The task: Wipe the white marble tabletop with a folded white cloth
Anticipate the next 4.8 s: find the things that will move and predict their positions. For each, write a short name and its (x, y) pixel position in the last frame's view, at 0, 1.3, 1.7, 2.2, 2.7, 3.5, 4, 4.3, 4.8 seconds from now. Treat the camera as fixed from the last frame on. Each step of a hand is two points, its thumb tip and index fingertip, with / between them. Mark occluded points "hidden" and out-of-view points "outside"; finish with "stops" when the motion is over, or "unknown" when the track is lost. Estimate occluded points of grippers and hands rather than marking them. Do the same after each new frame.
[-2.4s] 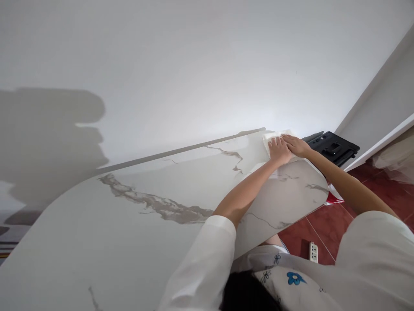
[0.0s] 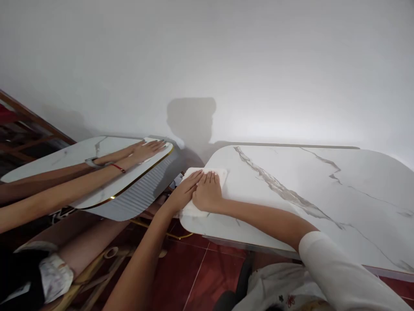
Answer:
folded white cloth: (204, 190) (239, 161) (225, 189) (234, 212) (246, 170) (250, 150) (258, 162) (252, 181) (245, 219)
left hand: (198, 184)/(206, 173) (236, 156)/(240, 150) (218, 185)/(225, 173) (231, 205)/(233, 189) (244, 165)/(245, 157) (249, 146)/(250, 142) (256, 158)/(259, 151) (247, 176)/(252, 166) (241, 213)/(246, 193)
right hand: (195, 189)/(204, 172) (236, 159)/(241, 149) (216, 191)/(224, 173) (232, 215)/(234, 192) (246, 169)/(245, 159) (252, 148)/(251, 142) (258, 162)/(259, 152) (248, 182)/(251, 167) (245, 223)/(245, 199)

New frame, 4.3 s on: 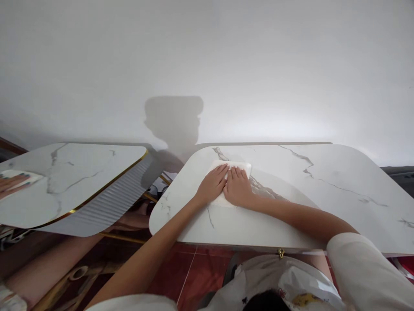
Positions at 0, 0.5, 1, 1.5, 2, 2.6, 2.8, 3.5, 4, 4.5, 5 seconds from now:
folded white cloth: (231, 182) (221, 221) (249, 197) (251, 162) (261, 149) (262, 173) (256, 194) (290, 209) (275, 166) (279, 149) (290, 166)
left hand: (225, 178)/(231, 167) (217, 215)/(223, 195) (248, 192)/(249, 178) (248, 156)/(251, 151) (260, 145)/(262, 142) (259, 169)/(260, 160) (252, 190)/(255, 177) (289, 206)/(288, 187) (276, 163)/(275, 156) (279, 146)/(280, 143) (291, 163)/(291, 155)
right hand: (226, 183)/(230, 169) (220, 226)/(221, 201) (251, 198)/(249, 181) (252, 158)/(252, 151) (263, 146)/(265, 139) (263, 170)/(265, 159) (257, 191)/(259, 177) (296, 207)/(287, 193) (281, 163)/(277, 157) (284, 146)/(281, 142) (296, 163)/(292, 157)

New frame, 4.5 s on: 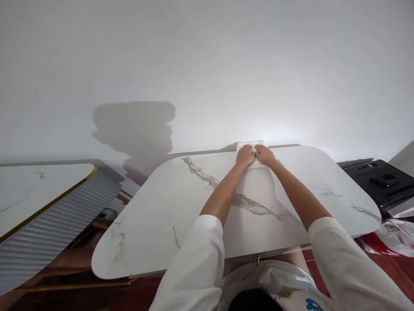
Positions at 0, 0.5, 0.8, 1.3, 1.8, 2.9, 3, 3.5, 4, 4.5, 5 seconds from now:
folded white cloth: (252, 155) (263, 170) (262, 194) (285, 233) (284, 182) (286, 168) (290, 177) (317, 223) (321, 189) (294, 162) (293, 151)
left hand: (252, 152)/(253, 149) (263, 168)/(263, 160) (262, 195)/(261, 180) (288, 244)/(277, 209) (286, 178)/(281, 169) (291, 167)/(287, 158) (294, 175)/(288, 165) (325, 233)/(312, 201) (329, 187)/(321, 175) (297, 161)/(292, 154) (300, 151)/(295, 145)
right hand: (257, 151)/(254, 148) (268, 167)/(265, 162) (267, 194)/(264, 181) (295, 228)/(283, 208) (290, 178)/(283, 169) (293, 167)/(288, 159) (296, 174)/(289, 165) (327, 220)/(314, 202) (331, 186)/(320, 175) (300, 160)/(293, 154) (300, 150)/(294, 145)

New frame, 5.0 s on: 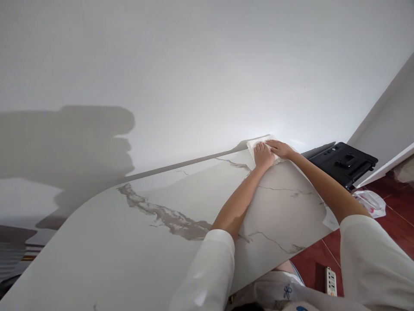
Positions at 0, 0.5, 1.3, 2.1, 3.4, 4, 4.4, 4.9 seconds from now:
folded white cloth: (263, 150) (284, 170) (314, 184) (274, 149) (123, 194) (28, 300) outside (110, 249)
left hand: (269, 150)/(264, 143) (290, 169)/(283, 159) (320, 183)/(313, 170) (277, 149)/(275, 141) (113, 191)/(123, 179) (9, 295)/(34, 257) outside (98, 246)/(105, 223)
right hand: (270, 148)/(264, 143) (291, 168)/(283, 160) (322, 181)/(313, 170) (280, 147)/(276, 142) (111, 195)/(121, 181) (3, 307)/(30, 263) outside (95, 249)/(102, 228)

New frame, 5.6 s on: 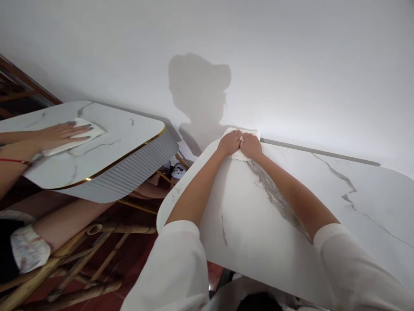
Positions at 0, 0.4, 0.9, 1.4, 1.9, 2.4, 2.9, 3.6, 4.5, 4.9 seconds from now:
folded white cloth: (241, 143) (253, 151) (220, 187) (215, 226) (250, 190) (244, 155) (257, 147) (254, 178) (267, 227) (276, 178)
left hand: (239, 139)/(243, 133) (250, 148)/(253, 140) (217, 183)/(225, 168) (211, 221)/(218, 198) (248, 185)/(249, 171) (244, 150)/(245, 143) (256, 143)/(258, 138) (251, 174)/(256, 163) (267, 219)/(273, 197) (277, 172)/(278, 161)
right hand: (243, 141)/(243, 134) (252, 150)/(255, 141) (217, 188)/(225, 170) (214, 232)/(218, 204) (252, 191)/(251, 175) (246, 153)/(245, 145) (260, 145)/(258, 141) (253, 179)/(257, 165) (273, 231)/(270, 205) (281, 177)/(278, 164)

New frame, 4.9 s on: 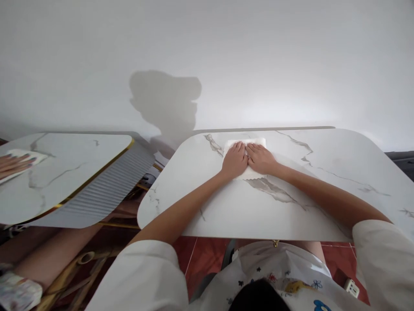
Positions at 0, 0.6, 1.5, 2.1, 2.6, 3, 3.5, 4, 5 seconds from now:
folded white cloth: (246, 159) (245, 135) (239, 177) (261, 211) (265, 155) (262, 136) (277, 143) (259, 186) (289, 166)
left hand: (245, 154)/(246, 144) (244, 133)/(246, 130) (238, 174)/(240, 161) (260, 206)/(258, 185) (265, 152)/(264, 142) (263, 134)/(263, 129) (276, 142)/(278, 133) (261, 185)/(262, 169) (287, 160)/(286, 150)
right hand: (248, 157)/(245, 147) (247, 134)/(244, 128) (240, 179)/(242, 163) (266, 209)/(260, 188) (268, 153)/(264, 142) (267, 134)/(262, 128) (279, 143)/(279, 134) (265, 188)/(264, 170) (294, 163)/(285, 152)

